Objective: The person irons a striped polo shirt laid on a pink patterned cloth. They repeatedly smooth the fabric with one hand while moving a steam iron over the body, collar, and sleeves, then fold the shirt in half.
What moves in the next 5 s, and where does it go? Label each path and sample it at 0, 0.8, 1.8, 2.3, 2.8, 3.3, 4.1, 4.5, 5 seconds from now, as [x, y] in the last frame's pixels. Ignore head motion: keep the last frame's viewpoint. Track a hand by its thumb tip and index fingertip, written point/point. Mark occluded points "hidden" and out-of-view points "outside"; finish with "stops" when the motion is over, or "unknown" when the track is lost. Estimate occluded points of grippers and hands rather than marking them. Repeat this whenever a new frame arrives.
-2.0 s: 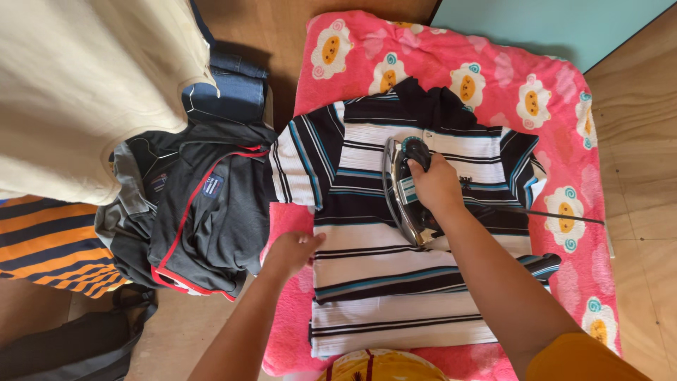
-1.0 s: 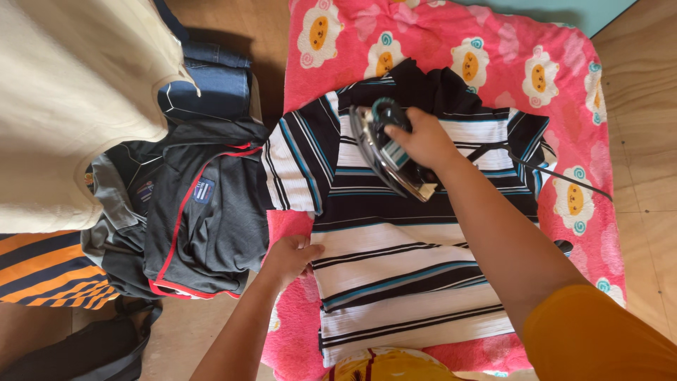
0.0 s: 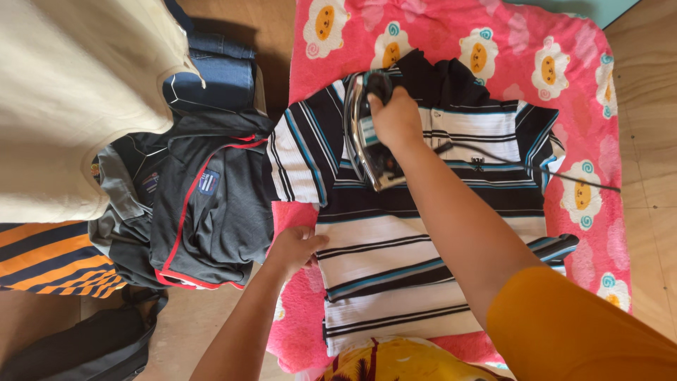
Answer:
black and chrome iron: [370, 132] [377, 205] [373, 206] [381, 206] [472, 200] [483, 194] [477, 144] [469, 156] [461, 157]
left hand: [325, 237]/[319, 247] [324, 238]/[316, 244] [294, 228]/[294, 238] [307, 204]/[297, 217] [338, 197]/[328, 201] [432, 95]/[437, 81] [471, 74]/[473, 65] [427, 74]/[430, 66] [390, 130]/[396, 123]
right hand: [371, 97]/[389, 100] [372, 180]/[388, 179] [366, 223]/[373, 204] [373, 224]/[379, 206] [463, 197]/[471, 181] [479, 175]/[495, 170] [471, 113]/[486, 125] [462, 128]/[476, 133] [457, 132]/[473, 138]

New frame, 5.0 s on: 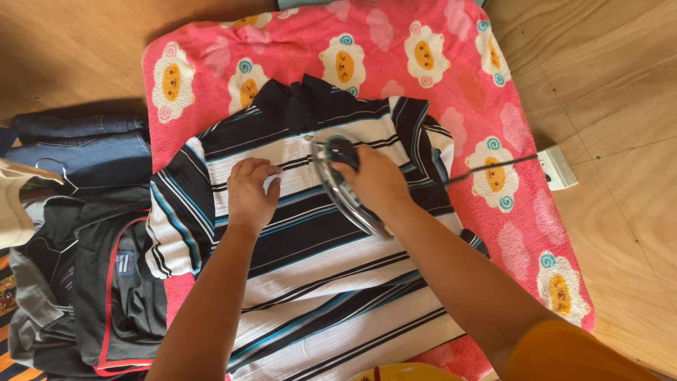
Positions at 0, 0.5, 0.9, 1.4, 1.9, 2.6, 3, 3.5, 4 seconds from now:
black and chrome iron: [352, 185] [392, 189] [397, 192] [382, 156] [378, 141] [364, 140] [344, 111] [347, 131] [343, 123]
left hand: [277, 178]/[279, 170] [379, 96]/[378, 71] [407, 102]/[408, 91] [374, 88]/[369, 79] [347, 75]/[336, 67] [313, 77]/[306, 72] [314, 111]/[310, 93] [317, 166]/[308, 140] [316, 169]/[308, 144]
right hand: [336, 163]/[360, 161] [384, 161]/[406, 169] [390, 168]/[410, 177] [379, 125]/[400, 135] [375, 108]/[396, 118] [355, 110]/[375, 113] [335, 76]/[356, 77] [336, 96]/[358, 95] [335, 86]/[353, 86]

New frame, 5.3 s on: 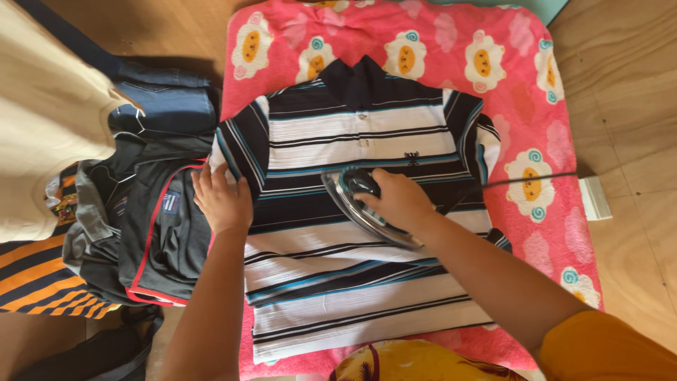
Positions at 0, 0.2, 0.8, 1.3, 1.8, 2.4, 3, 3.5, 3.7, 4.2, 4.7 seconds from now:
black and chrome iron: [372, 210] [345, 192] [321, 145] [304, 133] [313, 199] [501, 188] [514, 194] [529, 184] stops
black, white and teal striped polo shirt: [365, 218] [365, 218] [365, 218] [365, 218] [365, 218] [365, 218] [365, 220] [336, 234] [321, 245] [328, 245] [328, 248]
left hand: [246, 181]/[226, 164] [252, 195]/[229, 178] [250, 199]/[229, 181] [248, 197]/[228, 180] [252, 199]/[232, 183] [259, 224]/[234, 205] [257, 235]/[250, 208] [223, 270]/[230, 251] [212, 284]/[216, 268] [286, 242]/[285, 219] [421, 269]/[433, 265]
right hand: [358, 198]/[375, 188] [332, 167]/[350, 167] [309, 113]/[328, 115] [289, 100]/[309, 100] [301, 174]/[318, 167] [505, 161]/[526, 160] [519, 165]/[538, 158] [438, 228]/[443, 212] [419, 253]/[420, 240] [451, 192]/[466, 182] [458, 183]/[475, 176]

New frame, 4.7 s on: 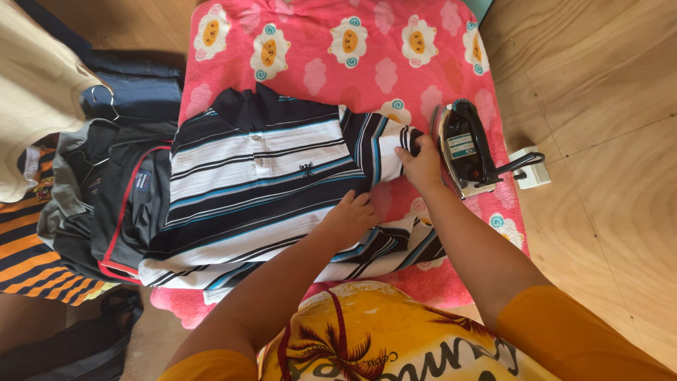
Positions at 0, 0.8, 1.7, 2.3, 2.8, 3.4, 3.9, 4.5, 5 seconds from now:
black and chrome iron: [462, 149] [462, 149] [462, 149] [462, 149] [462, 149] [462, 149] [454, 151] [376, 156] [351, 137]
black, white and teal striped polo shirt: [277, 211] [270, 213] [259, 204] [266, 207] [267, 199] [263, 213] stops
left hand: [365, 227]/[375, 223] [374, 250]/[386, 239] [316, 134]/[328, 126] [290, 115]/[286, 107] [303, 114]/[305, 92] [340, 176]/[329, 141] [327, 199]/[316, 165] [323, 203]/[315, 170] [324, 204]/[315, 171]
right hand: [397, 150]/[413, 144] [398, 195]/[414, 188] [396, 142]/[395, 134] [399, 118]/[399, 117] [384, 132]/[384, 119] [391, 142]/[402, 111] [451, 120]/[475, 125] [364, 132]/[384, 127] [337, 108]/[359, 106]

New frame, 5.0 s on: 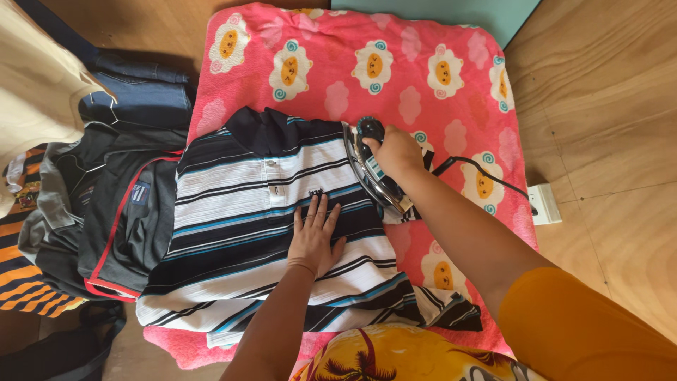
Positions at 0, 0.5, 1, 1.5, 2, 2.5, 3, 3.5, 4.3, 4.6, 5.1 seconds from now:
black and chrome iron: [378, 171] [375, 167] [376, 176] [378, 174] [380, 171] [380, 171] [380, 181] [401, 222] [398, 211] [412, 177] [409, 148]
right hand: [365, 140]/[387, 140] [365, 138]/[385, 137] [352, 144]/[375, 125] [344, 134]/[364, 120] [353, 117]/[368, 111] [353, 117]/[378, 108] [363, 145]/[386, 161] [386, 189]/[408, 192] [382, 182]/[400, 184] [396, 154]/[415, 153] [391, 132]/[405, 128]

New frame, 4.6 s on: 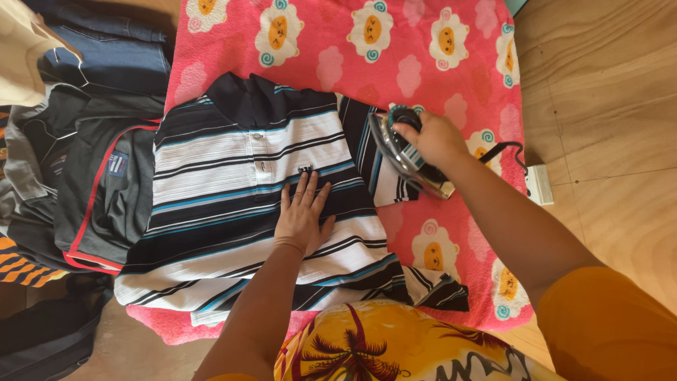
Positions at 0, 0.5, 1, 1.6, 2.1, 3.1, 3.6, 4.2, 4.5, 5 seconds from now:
black and chrome iron: [410, 155] [408, 124] [403, 115] [404, 133] [388, 118] [411, 131] [392, 144] [390, 164] [395, 190] [394, 194]
right hand: [395, 130]/[414, 130] [390, 106]/[405, 102] [384, 89]/[406, 88] [387, 114]/[401, 110] [365, 92]/[386, 91] [397, 117]/[409, 111] [372, 128]/[389, 124] [372, 145]/[391, 144] [377, 162]/[394, 164] [379, 166]/[399, 171]

